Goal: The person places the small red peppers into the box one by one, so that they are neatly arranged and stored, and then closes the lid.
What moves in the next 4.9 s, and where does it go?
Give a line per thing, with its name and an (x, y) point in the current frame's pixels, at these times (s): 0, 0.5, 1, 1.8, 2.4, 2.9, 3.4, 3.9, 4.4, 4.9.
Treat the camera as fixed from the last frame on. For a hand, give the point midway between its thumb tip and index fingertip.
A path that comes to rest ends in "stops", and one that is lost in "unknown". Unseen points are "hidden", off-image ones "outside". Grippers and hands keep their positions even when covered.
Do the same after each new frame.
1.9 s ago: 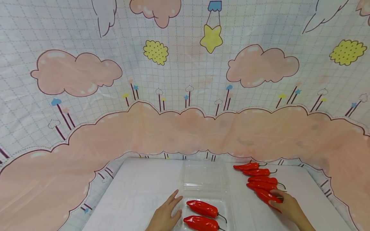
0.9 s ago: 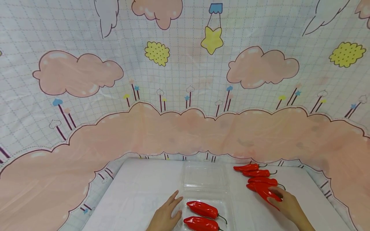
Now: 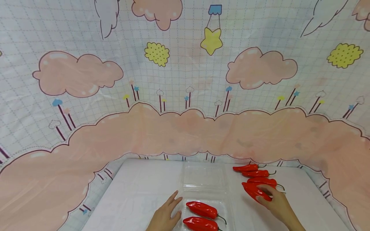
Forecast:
red pepper: (256, 192) (246, 191) (238, 191) (226, 194) (216, 195) (210, 196) (203, 198) stops
right hand: (252, 192) (242, 190) (234, 191) (222, 194) (212, 195) (206, 197) (200, 198) stops

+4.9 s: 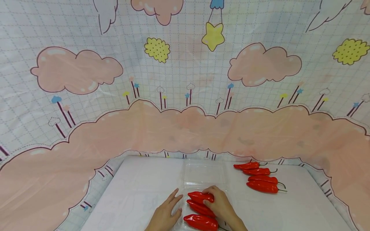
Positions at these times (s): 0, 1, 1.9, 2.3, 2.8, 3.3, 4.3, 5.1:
right hand: (199, 198) (199, 200) (203, 191) (209, 189) (218, 187) (226, 185) (239, 182) (246, 182)

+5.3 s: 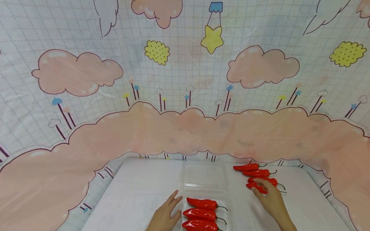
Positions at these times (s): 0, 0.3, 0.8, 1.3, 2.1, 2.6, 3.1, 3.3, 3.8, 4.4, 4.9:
right hand: (248, 184) (252, 184) (258, 183) (264, 184) (260, 184) (258, 186) (256, 190) (256, 190) (256, 191) (256, 188) (253, 186)

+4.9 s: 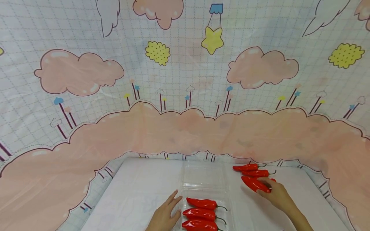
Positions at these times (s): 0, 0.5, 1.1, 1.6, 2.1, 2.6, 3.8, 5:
red pepper: (256, 185) (251, 185) (247, 185) (242, 187) (236, 190) (231, 191) (215, 195) (203, 197)
right hand: (252, 186) (248, 186) (243, 185) (238, 187) (233, 190) (227, 193) (212, 195) (201, 198)

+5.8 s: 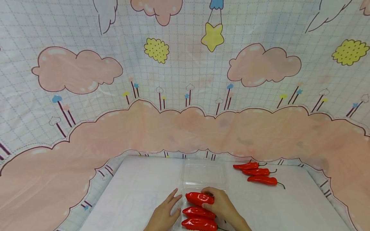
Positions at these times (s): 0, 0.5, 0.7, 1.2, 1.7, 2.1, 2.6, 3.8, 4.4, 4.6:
right hand: (197, 200) (197, 201) (197, 200) (200, 195) (203, 191) (206, 189) (213, 185) (230, 185) (236, 182) (239, 181)

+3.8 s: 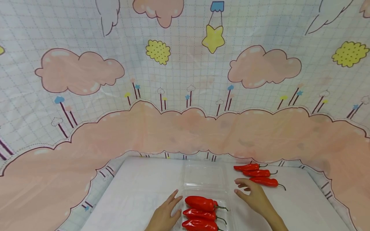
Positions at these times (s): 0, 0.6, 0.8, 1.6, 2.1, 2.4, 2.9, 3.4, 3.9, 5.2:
right hand: (230, 186) (237, 183) (239, 182) (251, 180) (256, 179) (258, 179) (261, 178) (261, 176) (259, 176) (257, 185)

